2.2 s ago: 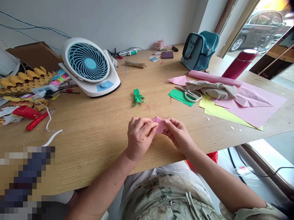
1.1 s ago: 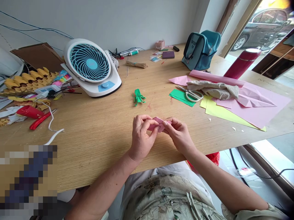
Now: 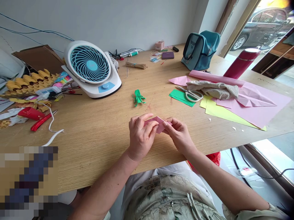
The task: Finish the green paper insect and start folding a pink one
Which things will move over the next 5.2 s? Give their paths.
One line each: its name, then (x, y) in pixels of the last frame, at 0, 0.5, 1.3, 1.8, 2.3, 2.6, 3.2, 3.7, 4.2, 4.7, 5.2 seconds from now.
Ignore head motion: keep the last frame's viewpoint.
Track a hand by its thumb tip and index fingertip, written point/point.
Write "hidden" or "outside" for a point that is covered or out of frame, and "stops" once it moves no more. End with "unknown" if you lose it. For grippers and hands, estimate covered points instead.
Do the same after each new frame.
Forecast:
pink folded origami paper: (159, 124) (159, 125) (159, 127) (157, 130) (156, 134) (157, 135) (158, 138) (158, 141) stops
left hand: (156, 125)/(157, 124) (157, 125)/(157, 126) (156, 126)/(157, 127) (161, 127)/(157, 130) (159, 125)/(162, 127) (164, 130)/(161, 131) (163, 130)/(159, 133) (163, 129)/(164, 135) (162, 131)/(164, 136) stops
right hand: (164, 123)/(163, 128) (162, 124)/(163, 129) (161, 125)/(162, 131) (167, 119)/(160, 126) (160, 129)/(163, 130) (159, 127)/(161, 128) (161, 123)/(161, 130) (163, 123)/(164, 129) (162, 127)/(163, 128) (160, 131)/(162, 128) (161, 132)/(162, 127)

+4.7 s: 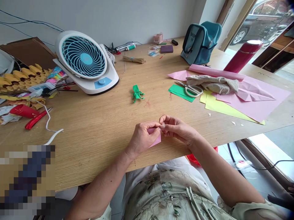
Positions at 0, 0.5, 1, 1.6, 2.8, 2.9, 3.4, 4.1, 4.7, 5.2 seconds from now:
pink folded origami paper: (156, 137) (156, 138) (156, 137) (158, 136) (154, 135) (154, 136) (157, 129) (160, 123) (157, 127) (154, 127)
left hand: (161, 128)/(166, 132) (161, 127)/(166, 132) (160, 125)/(162, 130) (159, 126)/(162, 130) (155, 118)/(155, 122) (156, 119)/(154, 123) (159, 121)/(158, 122) (154, 120)/(160, 117) (161, 123)/(156, 116) (161, 125)/(160, 118)
right hand: (160, 127)/(161, 124) (161, 127)/(161, 123) (160, 127)/(160, 123) (160, 124)/(161, 123) (154, 130)/(157, 132) (154, 131)/(157, 133) (157, 123)/(160, 127) (164, 118)/(161, 117) (162, 120)/(162, 123) (160, 122)/(160, 123)

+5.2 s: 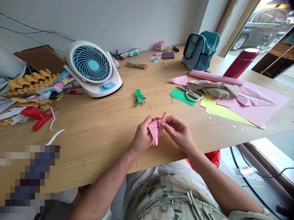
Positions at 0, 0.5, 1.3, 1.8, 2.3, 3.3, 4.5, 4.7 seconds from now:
pink folded origami paper: (156, 129) (155, 129) (154, 127) (154, 132) (156, 132) (153, 125) (162, 123) (163, 124)
left hand: (162, 128)/(161, 121) (162, 125)/(158, 116) (161, 124)/(158, 120) (167, 128)/(159, 122) (168, 131)/(162, 124) (160, 124)/(155, 119) (159, 125)/(159, 125) (161, 126)/(158, 126)
right hand: (161, 124)/(162, 126) (162, 123)/(164, 122) (161, 125)/(163, 129) (161, 125)/(164, 125) (165, 120)/(168, 127) (160, 126)/(163, 132) (165, 120)/(165, 123) (165, 120)/(165, 123)

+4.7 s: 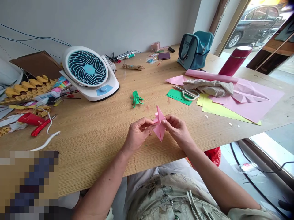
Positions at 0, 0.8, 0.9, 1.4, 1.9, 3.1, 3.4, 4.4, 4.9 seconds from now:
left hand: (158, 126)/(155, 126) (153, 123)/(148, 119) (153, 123)/(148, 119) (158, 127)/(158, 126) (158, 126)/(158, 128) (166, 135)/(163, 138) (165, 140)/(162, 139) (158, 127)/(154, 133) (157, 127)/(152, 132)
right hand: (161, 121)/(162, 124) (159, 123)/(162, 124) (159, 123)/(162, 123) (160, 123)/(161, 116) (160, 123)/(159, 121) (159, 123)/(162, 125) (159, 123)/(162, 124) (159, 125)/(158, 126) (158, 126)/(159, 128)

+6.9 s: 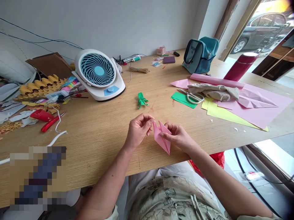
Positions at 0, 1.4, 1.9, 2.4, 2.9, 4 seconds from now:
pink folded origami paper: (162, 136) (162, 134) (162, 135) (163, 133) (158, 128) (152, 125)
left hand: (155, 120)/(153, 121) (155, 121)/(156, 125) (154, 120)/(157, 125) (162, 124)/(158, 131) (162, 125)/(157, 125) (158, 124)/(154, 125)
right hand: (159, 135)/(164, 136) (161, 134)/(163, 135) (160, 134)/(164, 136) (160, 130)/(165, 132) (163, 124)/(163, 129) (155, 126)/(159, 127)

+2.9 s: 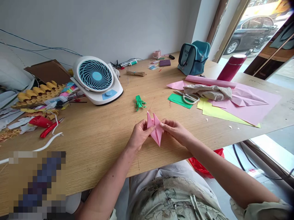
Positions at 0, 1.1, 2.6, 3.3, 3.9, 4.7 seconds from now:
pink folded origami paper: (155, 129) (150, 127) (152, 129) (153, 130) (152, 128) (151, 126)
right hand: (160, 124)/(161, 129) (153, 127)/(157, 128) (155, 120)/(158, 125) (155, 120)/(156, 122) (155, 121)/(154, 122) (155, 122)/(153, 122)

